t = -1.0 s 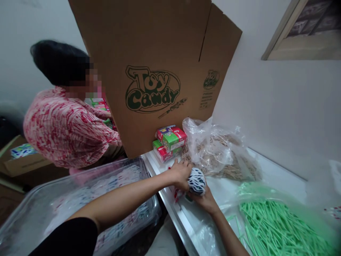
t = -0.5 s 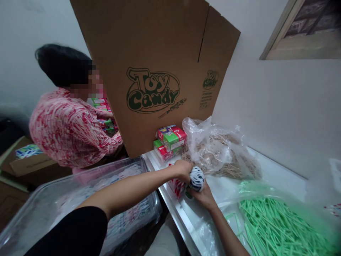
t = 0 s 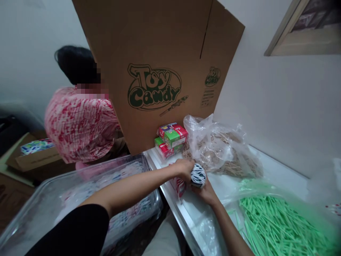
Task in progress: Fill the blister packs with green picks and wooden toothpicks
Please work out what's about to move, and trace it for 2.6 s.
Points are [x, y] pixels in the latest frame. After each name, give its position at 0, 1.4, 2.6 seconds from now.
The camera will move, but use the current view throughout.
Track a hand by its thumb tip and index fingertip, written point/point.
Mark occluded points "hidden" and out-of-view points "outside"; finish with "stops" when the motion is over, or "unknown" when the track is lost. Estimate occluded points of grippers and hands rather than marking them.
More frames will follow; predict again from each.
blue-and-white striped bundle: [198, 176] [141, 172] [142, 170]
red-and-white striped bundle: [180, 186] [127, 183] [126, 185]
left hand: [191, 185]/[194, 168] [137, 173]/[137, 166] [136, 178]/[142, 162]
right hand: [192, 187]/[197, 168] [158, 198]/[158, 189] [130, 194]/[123, 187]

